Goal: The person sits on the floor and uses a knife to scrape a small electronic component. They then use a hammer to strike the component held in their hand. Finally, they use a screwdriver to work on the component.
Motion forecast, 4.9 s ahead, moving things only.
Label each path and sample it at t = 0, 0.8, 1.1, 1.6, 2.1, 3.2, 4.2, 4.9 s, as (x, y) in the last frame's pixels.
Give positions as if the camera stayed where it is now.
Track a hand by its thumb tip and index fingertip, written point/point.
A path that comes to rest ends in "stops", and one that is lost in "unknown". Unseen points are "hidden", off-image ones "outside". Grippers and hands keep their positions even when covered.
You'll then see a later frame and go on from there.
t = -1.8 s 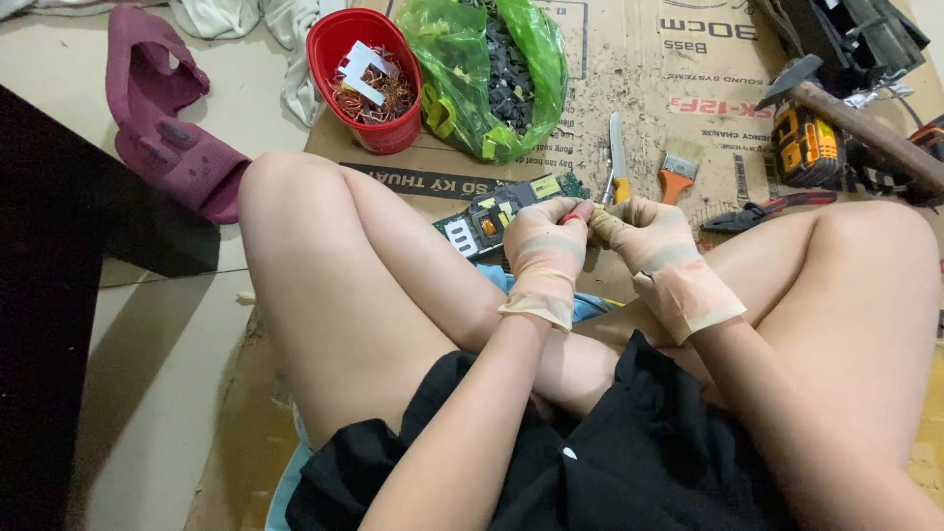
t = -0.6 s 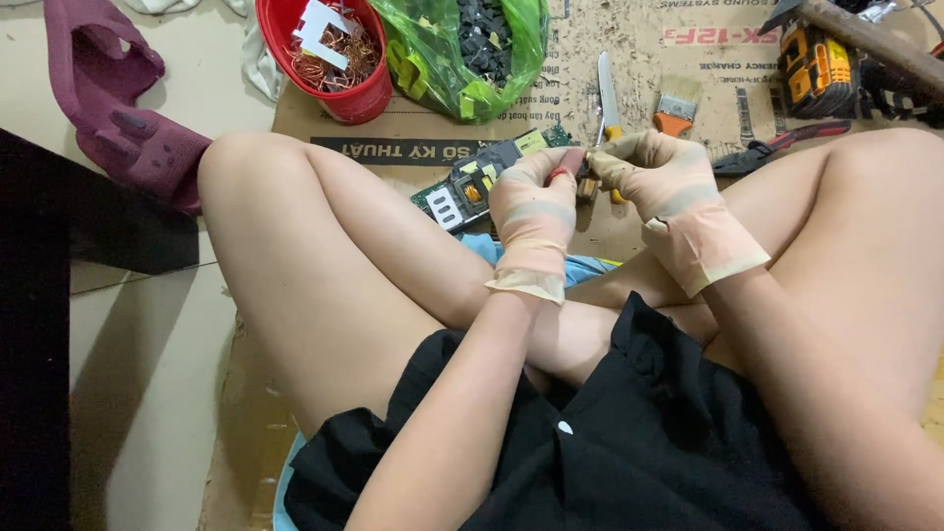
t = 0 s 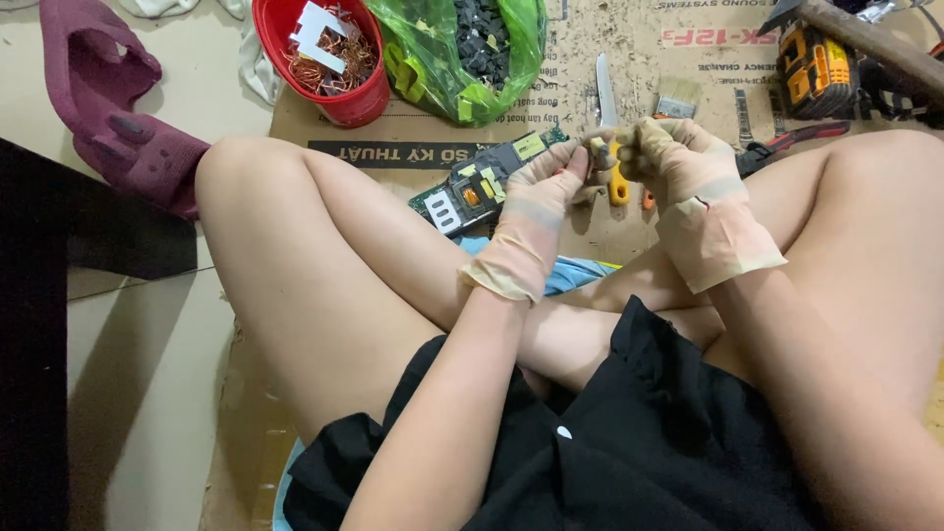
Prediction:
small black electronic component with copper coil: (602, 152) (610, 151) (604, 145) (587, 150) (534, 135) (542, 147) (529, 148) (530, 162)
knife with yellow handle: (611, 128) (611, 128) (611, 128) (602, 134) (605, 115) (541, 150) (536, 150) (545, 169)
left hand: (585, 152)/(591, 141) (610, 155)/(607, 156) (591, 149)/(584, 157) (575, 155)/(582, 157) (529, 138)/(532, 133) (544, 153)/(528, 152) (530, 152)/(520, 151) (530, 173)/(515, 171)
right hand: (638, 125)/(642, 134) (627, 98)/(616, 129) (642, 122)/(639, 132) (615, 132)/(625, 137) (598, 109)/(604, 97) (552, 157)/(552, 125) (524, 169)/(532, 136) (542, 175)/(541, 154)

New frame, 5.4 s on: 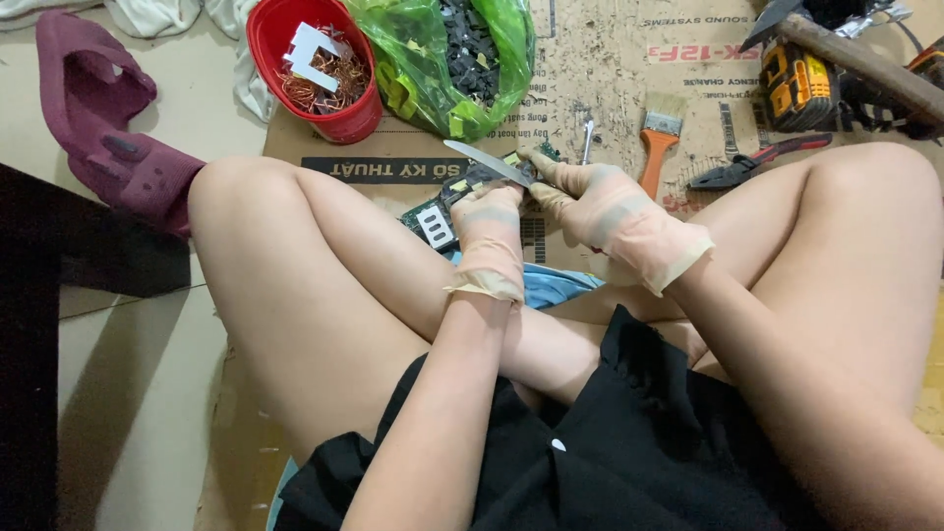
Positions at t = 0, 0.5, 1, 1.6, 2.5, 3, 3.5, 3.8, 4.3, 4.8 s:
small black electronic component with copper coil: (522, 173) (501, 152) (396, 98) (409, 102) (428, 96) (434, 98) (476, 134) (473, 147) (472, 145) (472, 138)
knife with yellow handle: (528, 183) (499, 155) (444, 53) (400, 106) (404, 83) (441, 88) (485, 147) (475, 147) (478, 146) (485, 137)
left hand: (515, 180)/(505, 183) (500, 149)/(487, 153) (386, 99)/(395, 101) (394, 109)/(405, 112) (388, 104)/(392, 111) (417, 112)/(424, 97) (459, 144)/(471, 139) (455, 144)/(455, 143) (459, 142)/(462, 141) (449, 137)/(459, 141)
right hand: (538, 191)/(531, 160) (497, 166)/(497, 135) (446, 59)/(475, 6) (404, 117)/(393, 96) (413, 91)/(405, 86) (456, 97)/(437, 83) (504, 165)/(483, 113) (491, 164)/(474, 114) (492, 168)/(479, 125) (501, 162)/(485, 121)

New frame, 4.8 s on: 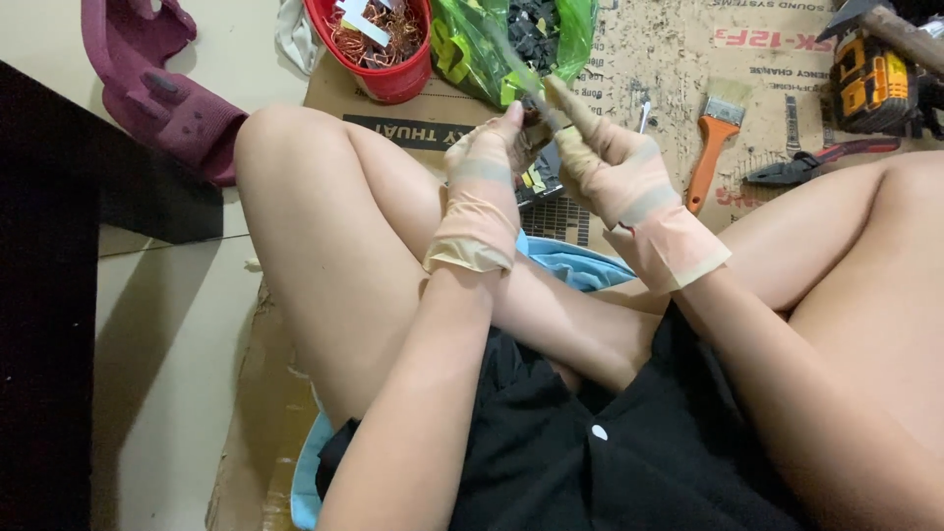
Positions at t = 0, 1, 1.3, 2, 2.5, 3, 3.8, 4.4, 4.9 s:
small black electronic component with copper coil: (529, 114) (546, 123) (540, 140) (543, 133) (544, 145) (561, 146) (543, 147) (567, 143) (547, 145)
knife with yellow handle: (549, 112) (574, 117) (556, 137) (558, 130) (553, 135) (589, 117) (553, 139) (649, 84) (573, 139)
left hand: (506, 110)/(514, 116) (532, 114)/(539, 121) (533, 128)/(532, 126) (539, 119)/(523, 121) (543, 131)/(540, 144) (549, 134)/(559, 145) (528, 128)/(542, 138) (559, 132)/(568, 142) (537, 141)/(551, 123)
right hand: (563, 140)/(550, 96) (578, 136)/(570, 84) (564, 164)/(551, 109) (566, 146)/(567, 118) (560, 152)/(557, 123) (593, 144)/(593, 92) (557, 145)/(563, 111) (646, 89)/(649, 69) (576, 160)/(567, 92)

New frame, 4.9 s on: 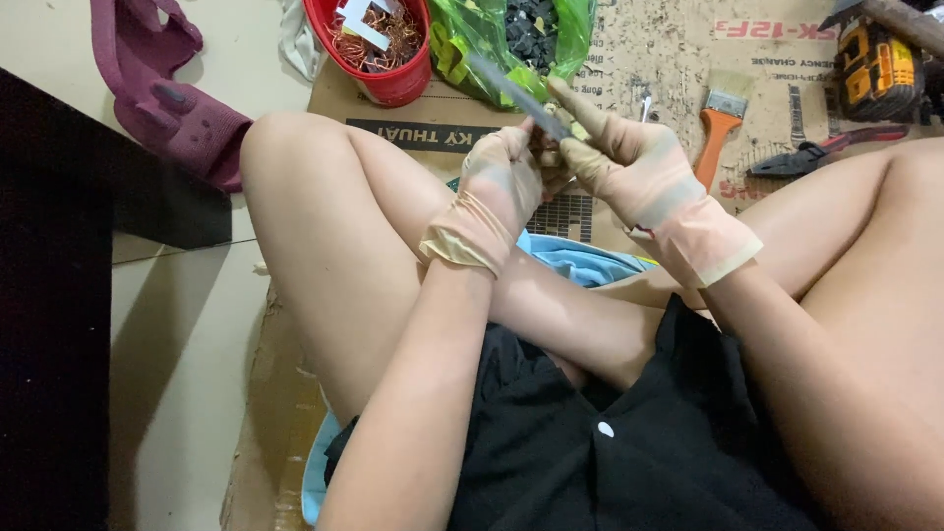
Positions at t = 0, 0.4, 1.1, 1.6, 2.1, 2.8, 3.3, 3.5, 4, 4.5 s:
small black electronic component with copper coil: (541, 140) (538, 151) (549, 112) (566, 121) (570, 117) (554, 117) (560, 129) (562, 133) (567, 144) (556, 130)
knife with yellow handle: (562, 134) (552, 142) (587, 106) (572, 123) (584, 111) (603, 108) (679, 108) (687, 123) stops
screwdriver with amber handle: (646, 111) (646, 111) (646, 111) (646, 111) (646, 111) (646, 111) (646, 111) (629, 143) (674, 143) (654, 162)
left hand: (531, 137)/(544, 118) (525, 138)/(542, 135) (541, 121)/(551, 123) (552, 137)/(556, 135) (559, 128)/(563, 133) (541, 117)/(556, 127) (571, 172)/(564, 171) (572, 185)/(565, 183) (553, 130)/(559, 138) (546, 122)/(546, 117)
right hand: (567, 155)/(555, 87) (556, 164)/(546, 107) (596, 125)/(582, 87) (577, 142)/(563, 103) (585, 123)/(582, 123) (606, 98)/(593, 110) (633, 151)/(647, 139) (617, 181)/(635, 167) (659, 172)/(642, 181) (617, 176)/(597, 192)

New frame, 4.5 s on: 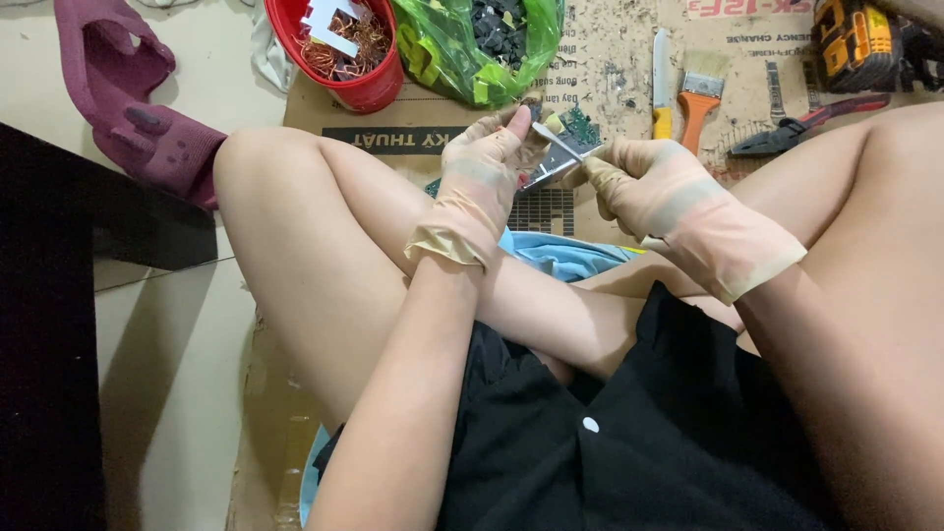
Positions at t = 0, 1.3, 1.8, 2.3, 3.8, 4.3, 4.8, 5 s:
small black electronic component with copper coil: (529, 122) (533, 140) (496, 132) (488, 130) (476, 138) (473, 139) stops
screwdriver with amber handle: (581, 159) (572, 165) (531, 156) (516, 158) (524, 142) (519, 158) (509, 162) (507, 161)
left hand: (518, 115)/(519, 110) (531, 115)/(541, 115) (496, 112)/(501, 107) (484, 127)/(487, 110) (468, 132)/(474, 130) (478, 123)/(485, 125) (456, 130)/(470, 128) (454, 130)/(467, 129)
right hand: (593, 166)/(574, 183) (600, 180)/(583, 186) (544, 182)/(545, 161) (530, 177)/(520, 196) (542, 192)/(548, 190) (519, 154)/(524, 164) (497, 168)/(510, 197) (493, 162)/(508, 196)

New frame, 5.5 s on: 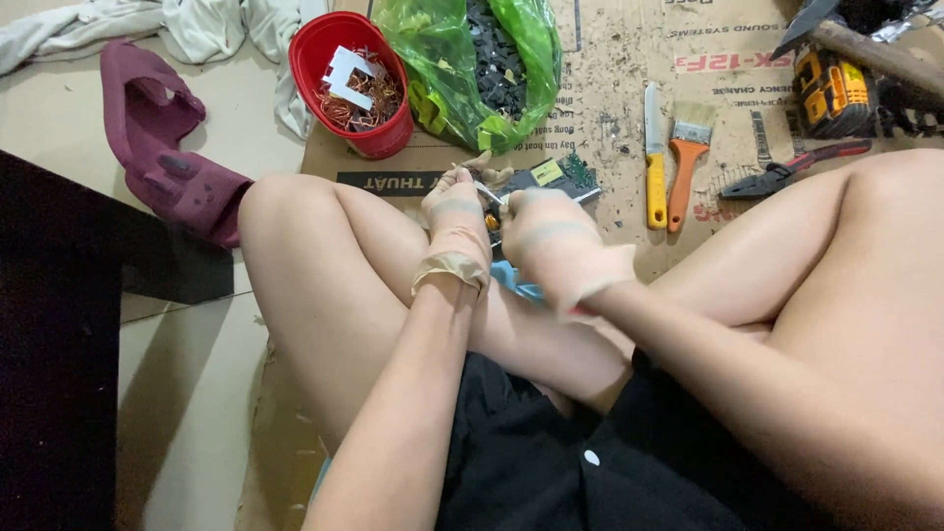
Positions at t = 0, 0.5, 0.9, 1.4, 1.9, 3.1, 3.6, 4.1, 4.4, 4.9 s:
small black electronic component with copper coil: (470, 176) (461, 181) (457, 181) (448, 178) (454, 182) (498, 160) (513, 157) (495, 152) (488, 155) (499, 145)
screwdriver with amber handle: (500, 204) (490, 199) (483, 202) (473, 198) (475, 199) (510, 142) (541, 141) (547, 135) (549, 138) (554, 143)
left hand: (470, 163)/(473, 170) (446, 176)/(460, 176) (445, 168)/(461, 174) (434, 174)/(445, 169) (439, 179)/(451, 169) (517, 161)/(503, 141) (531, 155)/(515, 134) (485, 121)/(494, 126) (464, 134)/(490, 140) (474, 130)/(497, 144)
right hand: (513, 218)/(515, 227) (516, 229)/(524, 233) (487, 203)/(496, 221) (503, 227)/(497, 220) (486, 218)/(500, 220) (499, 139)/(508, 169) (516, 138)/(526, 155) (532, 146)/(539, 156) (502, 20)/(497, 49) (539, 140)/(535, 149)

